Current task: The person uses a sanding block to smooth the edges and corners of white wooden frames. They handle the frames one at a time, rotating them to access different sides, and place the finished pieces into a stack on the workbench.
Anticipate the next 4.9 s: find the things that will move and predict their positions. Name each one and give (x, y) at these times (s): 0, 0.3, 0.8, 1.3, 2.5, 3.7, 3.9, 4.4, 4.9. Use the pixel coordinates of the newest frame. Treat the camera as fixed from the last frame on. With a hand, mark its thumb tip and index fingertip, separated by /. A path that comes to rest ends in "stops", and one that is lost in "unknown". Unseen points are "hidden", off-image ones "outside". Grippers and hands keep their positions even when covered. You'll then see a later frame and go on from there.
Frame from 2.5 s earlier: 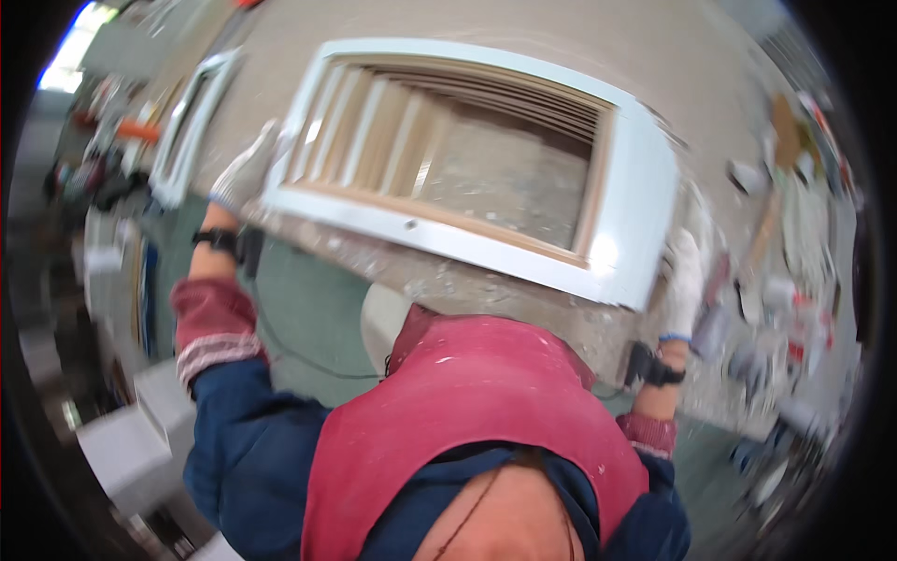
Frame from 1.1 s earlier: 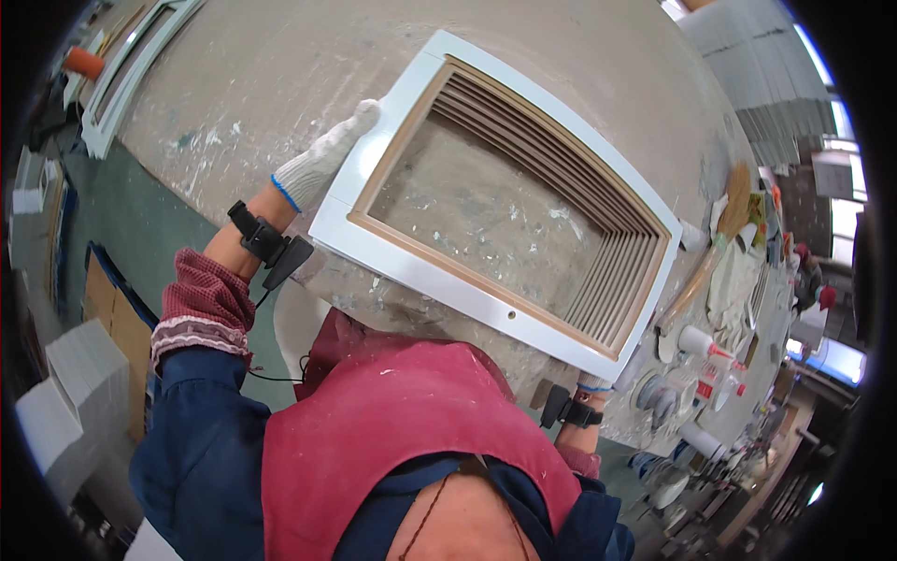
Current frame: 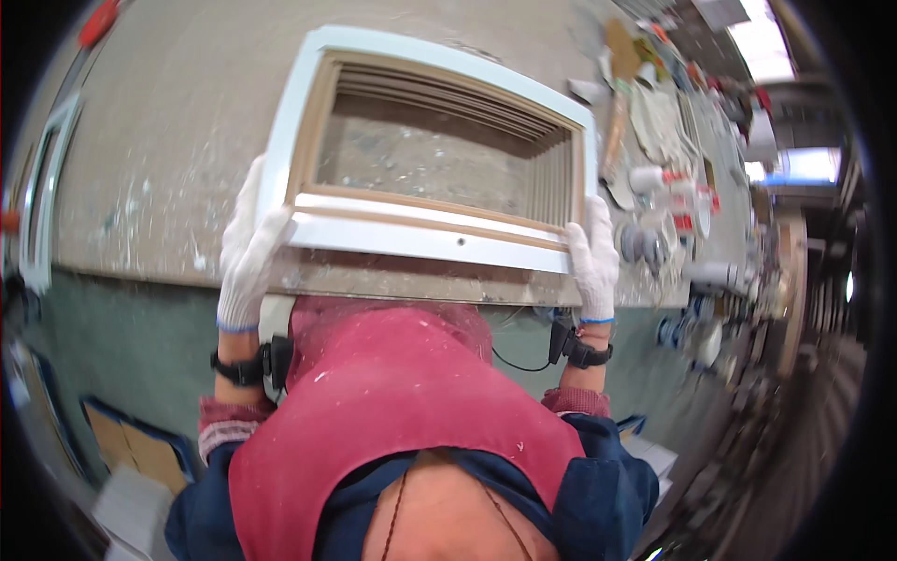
white wooden frame: (442, 140) (441, 204) (462, 229) (487, 238) (465, 205) (389, 211) (389, 216) (376, 229) (391, 190)
left hand: (277, 203)/(263, 162) (232, 237)/(230, 208) (396, 321)/(423, 265) (351, 310)/(379, 279) (389, 293)/(388, 261) (309, 295)/(325, 265) (318, 293)/(336, 270) (204, 246)/(244, 220) (198, 256)/(218, 248)
right hand: (573, 226)/(595, 199) (569, 278)/(582, 256) (547, 322)/(521, 307) (538, 379)/(514, 370) (539, 311)/(520, 298) (482, 279)/(464, 272) (501, 279)/(473, 264) (443, 300)/(429, 283) (484, 254)/(465, 240)

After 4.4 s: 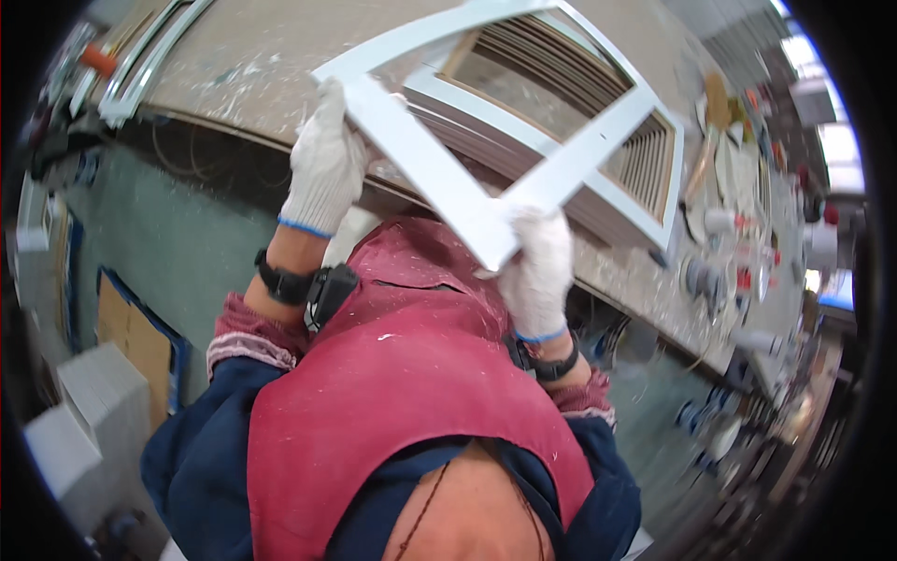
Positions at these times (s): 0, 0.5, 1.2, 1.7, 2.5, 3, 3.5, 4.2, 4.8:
white wooden frame: (491, 119) (478, 123) (434, 109) (422, 129) (437, 171) (455, 202) (415, 170) (253, 96) (280, 77)
left hand: (326, 81)/(368, 84) (298, 118)/(315, 127) (305, 106)/(300, 128) (303, 121)/(293, 139) (309, 99)/(299, 111) (287, 140)/(303, 152) (233, 203)/(259, 196) (232, 191)/(236, 181) (349, 73)/(342, 60)
right hand: (531, 209)/(518, 197) (570, 201)/(552, 192) (597, 246)/(586, 206) (568, 275)/(546, 243) (641, 153)/(645, 116) (594, 286)/(583, 273) (591, 217)/(587, 202) (607, 200)/(634, 171) (631, 235)/(659, 229)

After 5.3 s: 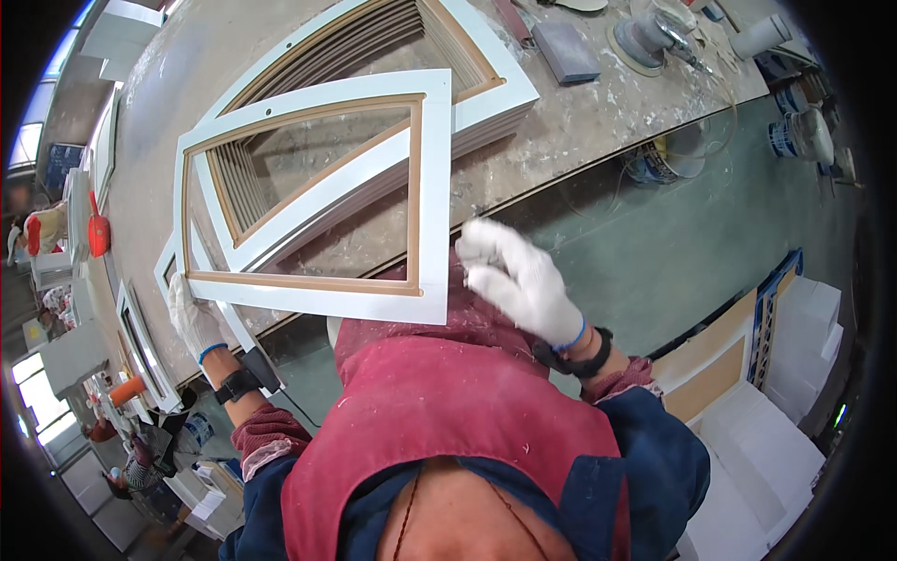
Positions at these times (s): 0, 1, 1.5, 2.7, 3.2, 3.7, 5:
white wooden frame: (308, 196) (278, 199) (291, 218) (254, 213) (278, 215) (285, 201) (291, 201)
left hand: (177, 280)/(176, 269) (243, 297)/(257, 280) (236, 304)/(246, 286) (205, 321)/(229, 298) (214, 321)/(233, 296) (208, 308)/(218, 284) (217, 301)/(223, 277)
right hand: (473, 275)/(470, 240) (452, 231)/(425, 242) (435, 64)/(423, 81) (252, 220)/(264, 39) (253, 137)/(299, 43) (380, 181)/(400, 46) (433, 74)/(434, 53)

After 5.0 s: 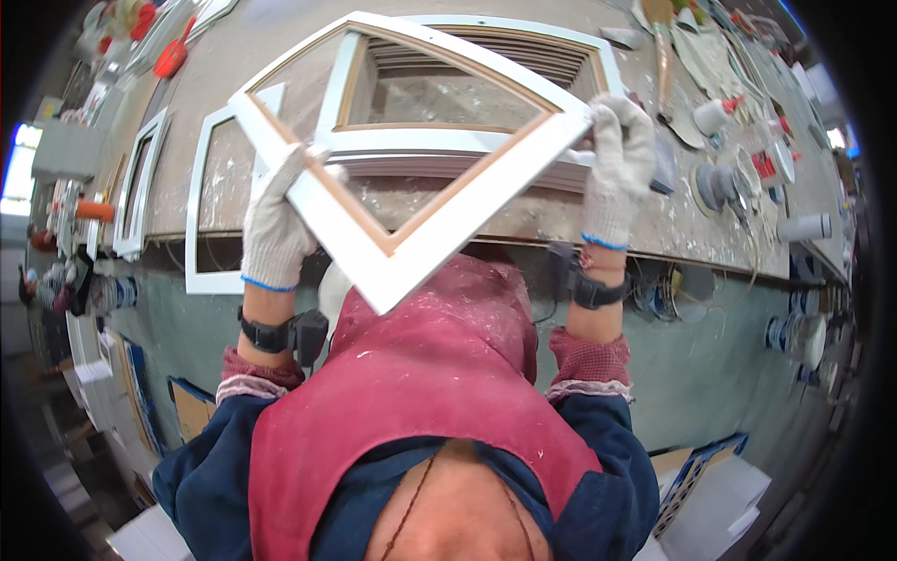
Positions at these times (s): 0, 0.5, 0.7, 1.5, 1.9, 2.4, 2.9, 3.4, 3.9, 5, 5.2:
white wooden frame: (399, 133) (410, 128) (517, 37) (555, 183) (571, 221) (550, 239) (522, 212) (318, 138) (237, 197) (227, 174) (227, 174)
white wooden frame: (469, 84) (469, 84) (469, 84) (469, 84) (469, 84) (469, 84) (469, 84) (469, 84) (469, 84) (472, 161) (469, 69)
left hand: (298, 153)/(307, 144) (301, 133)/(342, 125) (301, 121)/(367, 105) (383, 187)/(400, 132) (402, 268)/(441, 178) (372, 240)/(433, 194) (364, 173)/(407, 180) (204, 250)/(227, 227) (228, 293)/(237, 292) (280, 206)/(310, 213) (245, 204)/(316, 180)
right hand: (597, 115)/(603, 103) (512, 210)/(495, 171) (599, 144)/(611, 115) (693, 290)/(664, 299) (695, 306)/(662, 311) (683, 297)/(650, 309) (687, 274)/(656, 274) (625, 150)/(636, 119) (533, 185)/(532, 135) (507, 232)/(509, 217) (569, 182)/(572, 156)

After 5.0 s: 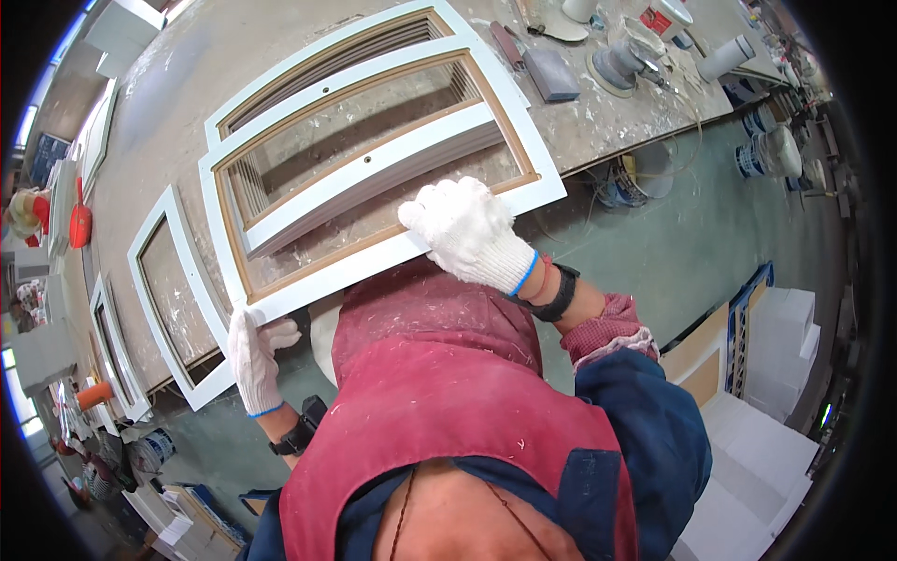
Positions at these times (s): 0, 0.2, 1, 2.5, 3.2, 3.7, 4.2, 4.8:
white wooden frame: (371, 175) (320, 97) (436, 75) (321, 115) (201, 209) (180, 319) (178, 304) (178, 304)
white wooden frame: (357, 112) (357, 112) (357, 112) (357, 112) (357, 112) (357, 112) (354, 121) (382, 194)
left hand: (232, 315)/(262, 302) (201, 338)/(246, 280) (388, 220)/(369, 149) (371, 254)/(368, 214) (208, 355)/(228, 342) (214, 403)/(228, 388) (216, 385)/(233, 407) (255, 293)/(266, 290)
right hand: (431, 228)/(423, 216) (457, 157)/(445, 133) (535, 89)/(545, 114) (383, 73)/(382, 91) (296, 233)/(292, 197) (386, 183)/(375, 133) (387, 199)/(371, 144) (421, 292)/(407, 258)

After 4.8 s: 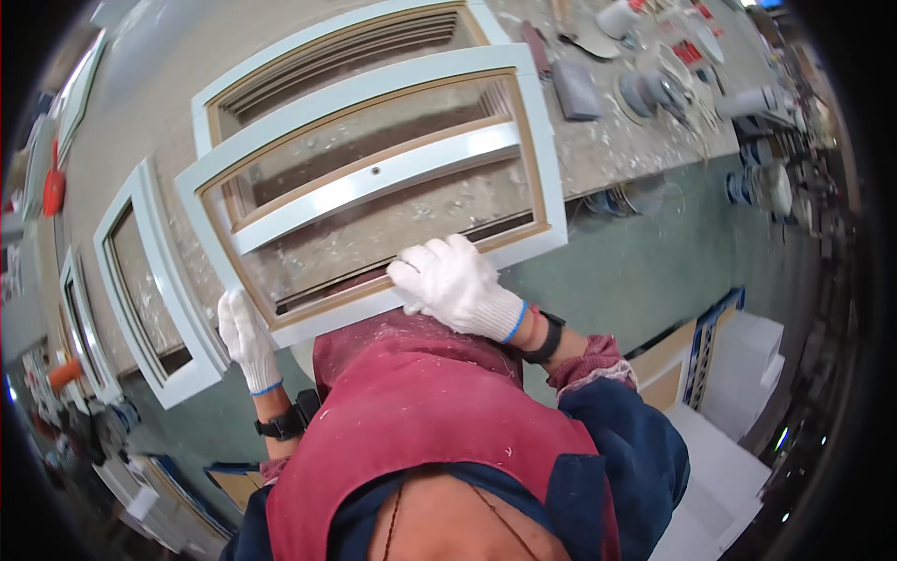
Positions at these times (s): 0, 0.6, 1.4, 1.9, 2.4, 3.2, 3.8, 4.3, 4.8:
white wooden frame: (376, 189) (369, 196) (537, 51) (403, 104) (423, 111) (358, 164) (355, 149) (353, 139) (368, 132)
grey-blue sanding block: (576, 88) (576, 88) (576, 88) (576, 88) (576, 88) (576, 88) (576, 88) (567, 78) outside
left hand: (234, 291)/(245, 285) (198, 319)/(201, 302) (429, 261)/(435, 200) (237, 240)/(285, 203) (236, 223)/(265, 151) (291, 379)/(289, 297) (289, 311)/(307, 288) (352, 292)/(364, 269) (388, 275)/(398, 249)
right hand: (413, 307)/(403, 272) (426, 273)/(414, 262) (671, 147)/(663, 136) (558, 123)/(551, 105) (566, 118)/(555, 108) (471, 64)/(413, 81) (471, 70)/(438, 90) (555, 100)/(587, 80) (574, 44)/(579, 42)

